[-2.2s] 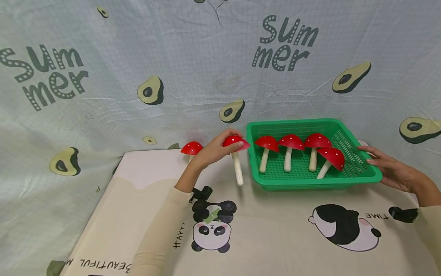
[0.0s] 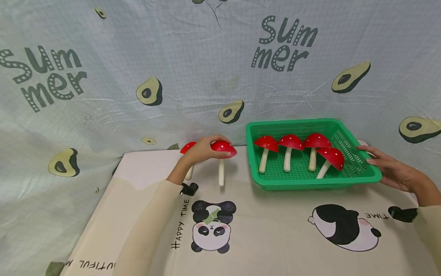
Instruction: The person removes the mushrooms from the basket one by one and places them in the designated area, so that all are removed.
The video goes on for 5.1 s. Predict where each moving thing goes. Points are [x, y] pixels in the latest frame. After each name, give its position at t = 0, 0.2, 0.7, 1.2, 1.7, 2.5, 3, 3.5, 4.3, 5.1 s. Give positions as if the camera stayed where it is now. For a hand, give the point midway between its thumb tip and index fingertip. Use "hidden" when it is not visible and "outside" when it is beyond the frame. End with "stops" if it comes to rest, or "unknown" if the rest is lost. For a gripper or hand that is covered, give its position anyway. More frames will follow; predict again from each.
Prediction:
left hand: [226, 149] [226, 149] [226, 149] [225, 150] [223, 149] [224, 149] [223, 151] [224, 152] [224, 148] [232, 140]

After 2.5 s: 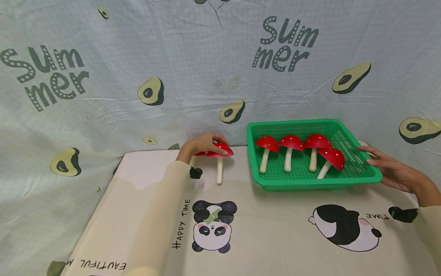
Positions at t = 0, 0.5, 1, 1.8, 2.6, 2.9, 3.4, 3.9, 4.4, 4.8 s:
left hand: [224, 149] [224, 151] [225, 152] [224, 148] [233, 140] [239, 137] [245, 138] [255, 140] [268, 141] [288, 143]

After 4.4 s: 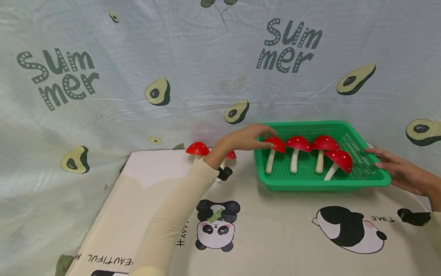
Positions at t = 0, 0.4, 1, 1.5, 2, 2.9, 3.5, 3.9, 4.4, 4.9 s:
red-capped toy mushroom: [337, 163] [337, 163] [337, 163] [337, 163] [337, 162] [335, 165] [332, 157] [323, 146] [302, 140] [291, 144]
left hand: [272, 141] [291, 143] [325, 150] [323, 153] [341, 155] [339, 163] [336, 152] [332, 138] [310, 131] [301, 134]

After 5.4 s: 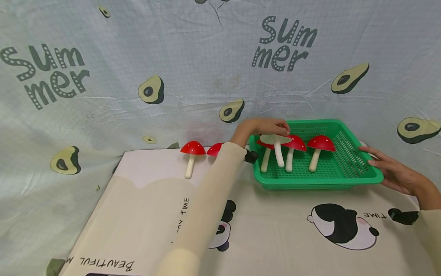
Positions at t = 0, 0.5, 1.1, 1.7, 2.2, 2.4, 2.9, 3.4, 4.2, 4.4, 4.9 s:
red-capped toy mushroom: [276, 143] [270, 138] [254, 137] [237, 139] [234, 148] [234, 151] [230, 155] [231, 158] [235, 157] [235, 158] [240, 159]
left hand: [286, 134] [278, 126] [263, 126] [241, 131] [238, 140] [237, 143] [235, 149] [239, 151] [246, 153] [245, 153] [243, 150]

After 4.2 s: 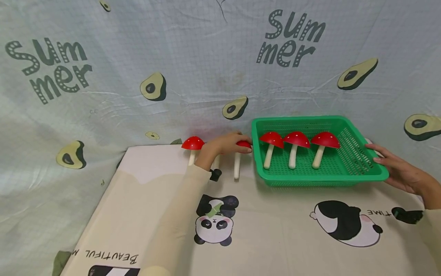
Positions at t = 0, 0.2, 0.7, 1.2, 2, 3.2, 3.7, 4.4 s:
left hand: [249, 149] [248, 149] [246, 147] [249, 149] [241, 147] [243, 144] [242, 143] [258, 129]

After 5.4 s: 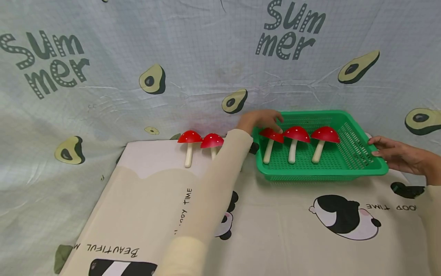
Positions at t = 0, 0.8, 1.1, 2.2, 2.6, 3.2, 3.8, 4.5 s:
red-capped toy mushroom: [271, 141] [272, 143] [273, 144] [277, 143] [281, 137] [285, 133] [275, 126] [253, 134]
left hand: [280, 128] [278, 135] [278, 136] [281, 136] [285, 129] [288, 122] [279, 112] [254, 120]

